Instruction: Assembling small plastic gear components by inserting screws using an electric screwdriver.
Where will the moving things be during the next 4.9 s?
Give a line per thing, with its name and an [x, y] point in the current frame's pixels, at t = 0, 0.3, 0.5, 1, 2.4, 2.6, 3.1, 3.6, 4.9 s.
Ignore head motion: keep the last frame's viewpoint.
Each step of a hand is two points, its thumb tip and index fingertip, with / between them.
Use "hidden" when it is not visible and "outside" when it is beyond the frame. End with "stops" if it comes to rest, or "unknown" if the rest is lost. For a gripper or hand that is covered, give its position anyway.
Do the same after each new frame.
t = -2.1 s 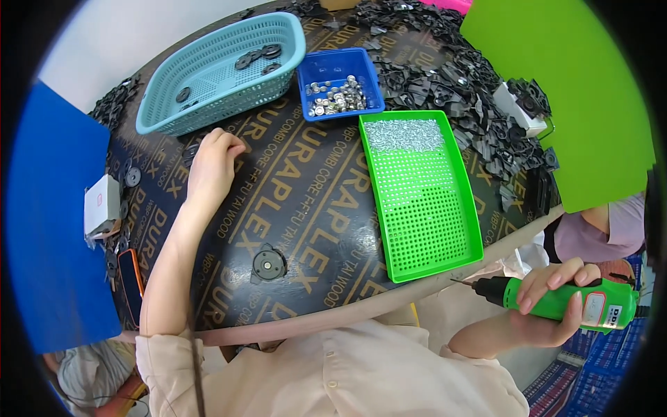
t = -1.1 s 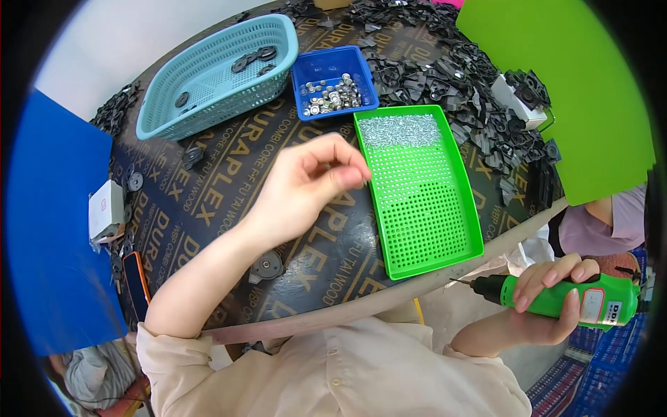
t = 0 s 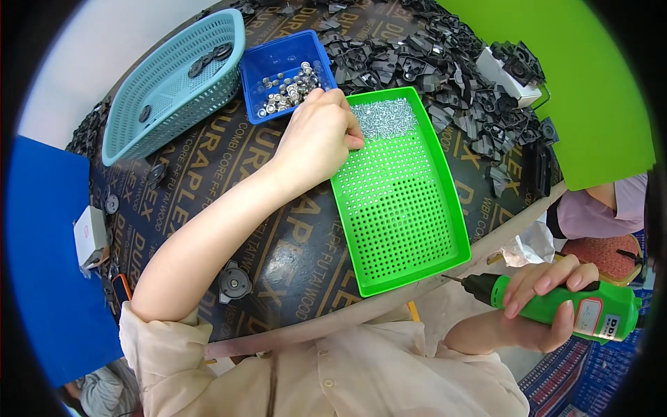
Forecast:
green electric screwdriver: [558, 304] [558, 304] [560, 307] [543, 218] [509, 215] [468, 392] [429, 399] [433, 396] [416, 403]
black round gear assembly: [235, 284] [235, 284] [235, 284] [238, 281] [340, 314] stops
left hand: [352, 142]/[354, 137] [300, 140]/[299, 133] [224, 270]/[214, 238] [241, 301]/[240, 285] [342, 329]/[341, 312] [345, 326]/[343, 311] [341, 324]/[342, 311] [339, 324]/[341, 312] [345, 323]/[346, 310]
right hand: [565, 311]/[573, 277] [566, 314]/[577, 278] [574, 320]/[582, 288] [560, 195]/[552, 153] [529, 181]/[509, 139] outside/[521, 390] outside/[440, 384] [434, 408]/[453, 376] outside/[442, 403]

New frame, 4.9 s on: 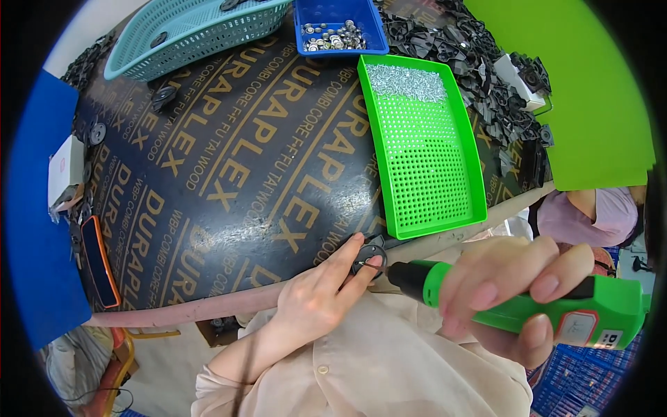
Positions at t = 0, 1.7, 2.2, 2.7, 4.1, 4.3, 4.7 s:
green electric screwdriver: [526, 302] [561, 167] [530, 318] [533, 334] [590, 191] [556, 131] [550, 124]
black round gear assembly: [164, 98] [164, 98] [164, 98] [164, 98] [173, 113] [302, 207] [370, 254]
left hand: [363, 277]/[368, 261] [366, 278]/[375, 259] [364, 275]/[372, 253] [358, 276]/[371, 256] [188, 114]/[182, 100] [295, 230]/[300, 204] [362, 278]/[383, 256]
right hand: [526, 344]/[552, 289] [580, 150]/[570, 112] [513, 347]/[537, 304] [502, 362]/[532, 316] [592, 163]/[591, 143] [541, 102]/[542, 91] [526, 94]/[526, 82]

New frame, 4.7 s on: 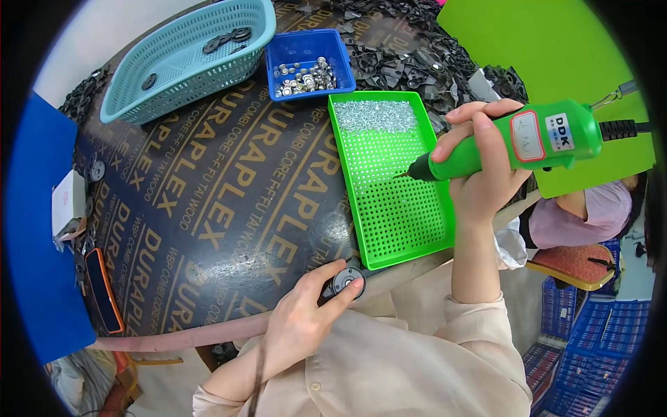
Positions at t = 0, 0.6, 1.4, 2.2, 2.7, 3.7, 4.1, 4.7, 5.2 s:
green electric screwdriver: [511, 142] [508, 147] [442, 309] [501, 147] [498, 147] [373, 365] [509, 164] [495, 143] [508, 296]
right hand: [481, 116]/[483, 103] [476, 118]/[479, 108] [468, 312]/[490, 285] [482, 115]/[480, 100] [475, 117]/[475, 101] [405, 375]/[437, 340] [515, 134]/[507, 113] [472, 114]/[470, 99] [562, 309]/[570, 256]

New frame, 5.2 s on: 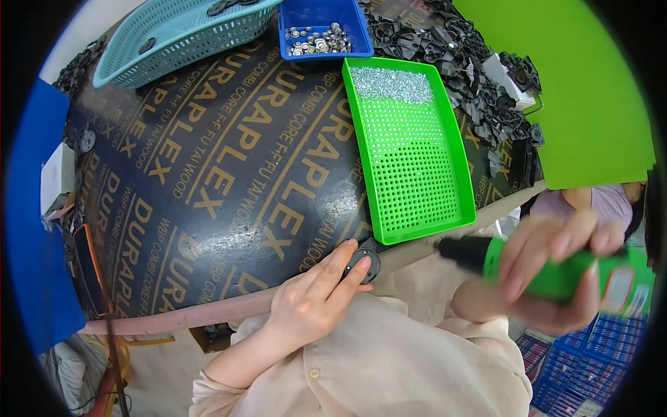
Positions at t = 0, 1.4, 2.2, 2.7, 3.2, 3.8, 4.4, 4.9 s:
green electric screwdriver: [552, 271] [577, 267] [579, 156] [589, 105] stops
black round gear assembly: [363, 265] [359, 257] [311, 292] [206, 323] hidden hidden hidden hidden
light blue plastic basket: [184, 33] [184, 33] [184, 33] [184, 33] [184, 33] [184, 33] [184, 33] [154, 42]
bunch of dark plastic discs: [229, 5] [229, 5] [229, 5] [229, 5] [229, 5] [229, 5] [229, 5] [162, 59]
left hand: [359, 283]/[362, 260] [359, 276]/[364, 255] [313, 316]/[305, 287] [210, 331]/[205, 331] [211, 325]/[192, 304] [271, 350]/[275, 319] [121, 38]/[97, 40] [67, 112]/[62, 102]
right hand: [589, 291]/[599, 238] [562, 248]/[581, 201] [552, 219]/[570, 180] [555, 206]/[521, 128] [521, 200]/[482, 234] [246, 405]/[190, 365] [500, 221]/[517, 194] [469, 205]/[489, 184]

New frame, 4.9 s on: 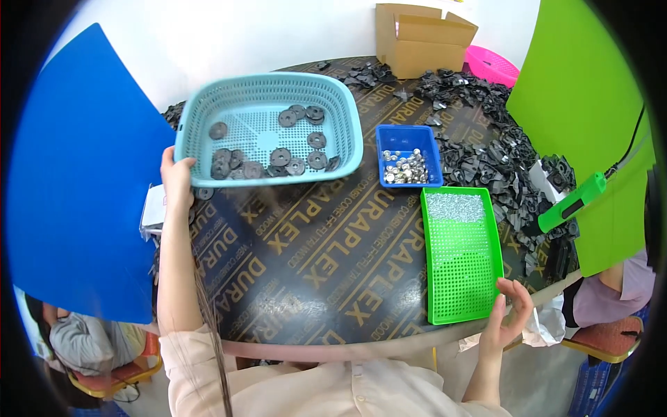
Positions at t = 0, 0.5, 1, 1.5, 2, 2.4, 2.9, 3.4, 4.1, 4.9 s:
light blue plastic basket: [269, 130] [267, 163] [290, 155] [274, 145] [257, 142] [264, 148] stops
bunch of dark plastic discs: [276, 149] [321, 221] [337, 209] [370, 269] [384, 264] stops
dark plastic disc: hidden hidden hidden hidden hidden hidden [357, 284] [350, 277] [334, 265] [329, 263]
left hand: [188, 160]/[181, 148] [169, 188]/[161, 155] [171, 199]/[157, 156] [158, 200]/[143, 170] [189, 171]/[184, 172] [346, 298]/[357, 259] [351, 294]/[358, 282] [349, 275]/[346, 271] [333, 269]/[334, 253] [331, 268]/[330, 245]
right hand: [499, 298]/[514, 282] [436, 307]/[450, 281] [326, 234]/[316, 210] [366, 273]/[360, 253] [490, 273]/[494, 258] [528, 293]/[528, 286] [520, 252]/[529, 231] [531, 268]/[538, 260] [395, 173]/[393, 170] [410, 160]/[412, 156]

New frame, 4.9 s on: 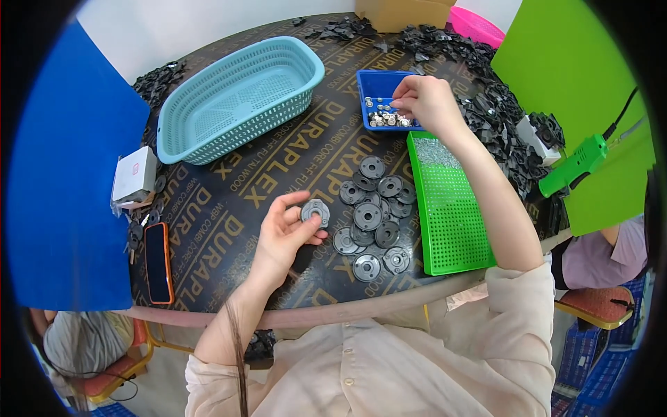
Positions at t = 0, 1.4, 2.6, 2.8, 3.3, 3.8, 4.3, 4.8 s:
dark plastic disc: [315, 214] [360, 246] [376, 252] [370, 250] [331, 230] [295, 222] [265, 216] [265, 216]
dark plastic disc: hidden hidden hidden hidden hidden [347, 240] [338, 247] [374, 201]
small metal bearing: [394, 105] [362, 246] [376, 251] hidden hidden hidden [265, 216] [265, 216]
black plastic cover piece: hidden hidden [399, 247] [377, 249] [333, 224] [289, 214] [253, 206] [253, 206]
left hand: [317, 218]/[314, 195] [351, 239]/[364, 242] [360, 236]/[375, 246] [356, 228]/[377, 244] [328, 235]/[328, 223] [277, 238]/[289, 203] [343, 263]/[344, 226] [355, 190]/[377, 197]
right hand: [396, 106]/[398, 102] [537, 233]/[541, 225] [414, 263]/[418, 251] [384, 254]/[384, 244] [452, 228]/[466, 204] [416, 123]/[408, 111] [380, 121]/[379, 115] [401, 120]/[401, 115]

